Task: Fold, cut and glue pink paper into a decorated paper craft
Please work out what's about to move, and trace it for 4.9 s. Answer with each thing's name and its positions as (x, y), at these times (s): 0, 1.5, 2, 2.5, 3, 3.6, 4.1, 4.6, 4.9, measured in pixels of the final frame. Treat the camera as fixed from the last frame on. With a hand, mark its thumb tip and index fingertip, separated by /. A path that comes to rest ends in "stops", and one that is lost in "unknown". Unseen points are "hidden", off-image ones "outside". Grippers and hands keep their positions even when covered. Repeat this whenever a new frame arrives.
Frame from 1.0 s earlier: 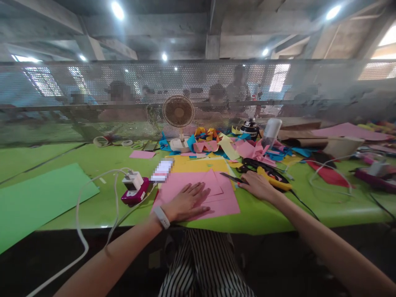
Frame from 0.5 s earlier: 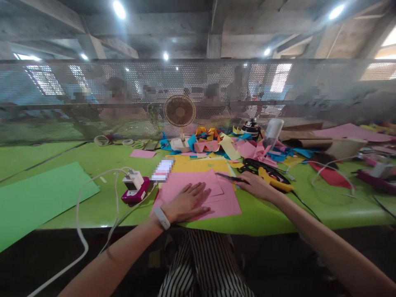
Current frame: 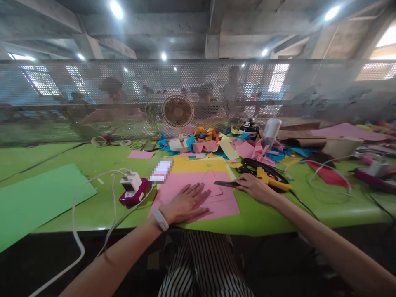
red utility knife with long dark blade: (236, 184) (245, 191) (243, 191) (238, 191) (237, 193) (235, 195) (234, 198) (230, 199) (229, 199)
right hand: (238, 186)/(233, 183) (248, 193)/(242, 190) (246, 194)/(240, 190) (238, 194)/(231, 190) (238, 196)/(231, 192) (236, 198)/(228, 193) (235, 200)/(228, 195) (231, 203)/(224, 196) (231, 201)/(224, 198)

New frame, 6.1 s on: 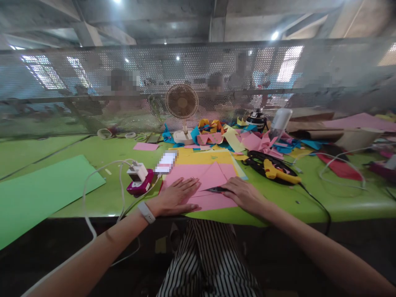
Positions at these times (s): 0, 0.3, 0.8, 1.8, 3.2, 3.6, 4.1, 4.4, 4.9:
red utility knife with long dark blade: (224, 191) (223, 191) (221, 191) (218, 192) stops
right hand: (225, 193)/(221, 190) (224, 193)/(219, 190) (221, 193)/(217, 190) (220, 195)/(216, 191) (220, 195)/(215, 192) stops

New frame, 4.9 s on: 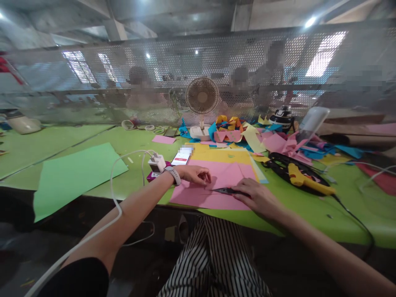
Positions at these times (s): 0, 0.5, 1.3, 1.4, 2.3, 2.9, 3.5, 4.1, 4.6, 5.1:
red utility knife with long dark blade: (234, 191) (234, 191) (234, 191) (234, 191) (260, 165) (263, 168) stops
creased pink paper sheet: (223, 178) (223, 177) (219, 177) (220, 176) (221, 172) (218, 176) (220, 173) (217, 174) (220, 168) (221, 171)
pink paper strip: hidden hidden hidden hidden hidden (232, 173) (258, 154) stops
left hand: (208, 188)/(210, 183) (220, 180)/(219, 178) (222, 181)/(230, 177) unknown
right hand: (236, 195)/(229, 189) (235, 195)/(229, 190) (235, 194)/(228, 190) (235, 194)/(228, 190) (260, 166)/(257, 164) (237, 163)/(237, 153) (243, 159)/(240, 147) (231, 177)/(224, 177) (234, 171)/(226, 169) (237, 165)/(229, 160)

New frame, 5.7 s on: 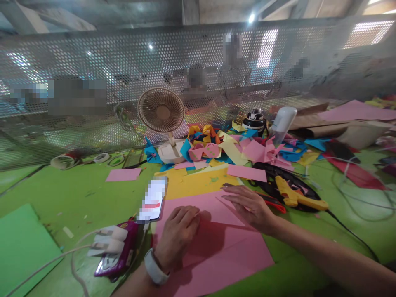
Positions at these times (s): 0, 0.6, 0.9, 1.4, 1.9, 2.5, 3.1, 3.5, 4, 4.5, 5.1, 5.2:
creased pink paper sheet: (213, 229) (215, 236) (214, 237) (216, 239) stops
left hand: (199, 221)/(203, 216) (202, 228)/(205, 228) (209, 229)/(210, 224) (210, 225)/(208, 226) (209, 224)/(207, 225) (209, 226)/(205, 226) (193, 229)/(187, 236) (191, 233)/(188, 233) (188, 230)/(184, 235) (185, 230)/(179, 236) (227, 284)/(217, 228) (227, 283)/(218, 227)
right hand: (236, 203)/(223, 199) (228, 224)/(222, 224) (225, 225)/(224, 226) (222, 222)/(224, 223) (217, 225)/(219, 222) stops

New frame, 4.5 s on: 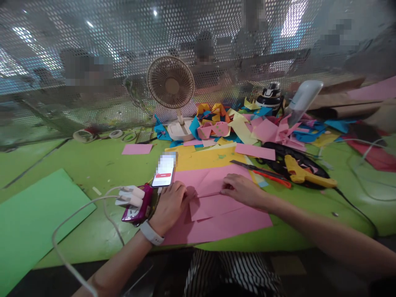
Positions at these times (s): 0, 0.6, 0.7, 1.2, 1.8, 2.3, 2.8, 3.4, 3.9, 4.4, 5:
left hand: (192, 194)/(187, 198) (227, 233)/(221, 193) (227, 233)/(221, 193) unknown
right hand: (221, 192)/(225, 192) (220, 191)/(224, 191) (219, 191)/(224, 191) (220, 191)/(224, 192) (220, 191)/(224, 192) (225, 190)/(228, 190) (226, 192)/(229, 190) (240, 188)/(242, 187) (249, 182)/(251, 181) (219, 221)/(214, 188) (230, 219)/(224, 186)

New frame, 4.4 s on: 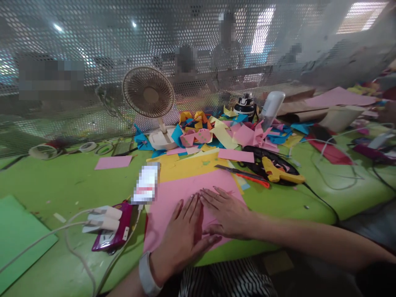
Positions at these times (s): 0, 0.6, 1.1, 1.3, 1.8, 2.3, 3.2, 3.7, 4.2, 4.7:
creased pink paper sheet: (205, 211) (207, 212) (207, 213) (206, 214) (207, 214) (204, 215) (198, 220) (205, 214) stops
right hand: (206, 233)/(200, 198) (217, 229)/(210, 195) (230, 215)/(224, 186) (220, 231)/(211, 197) (222, 229)/(211, 200) (222, 229)/(211, 199) (186, 214)/(200, 213) (227, 199)/(241, 199) (210, 204)/(225, 204) (209, 205)/(225, 204)

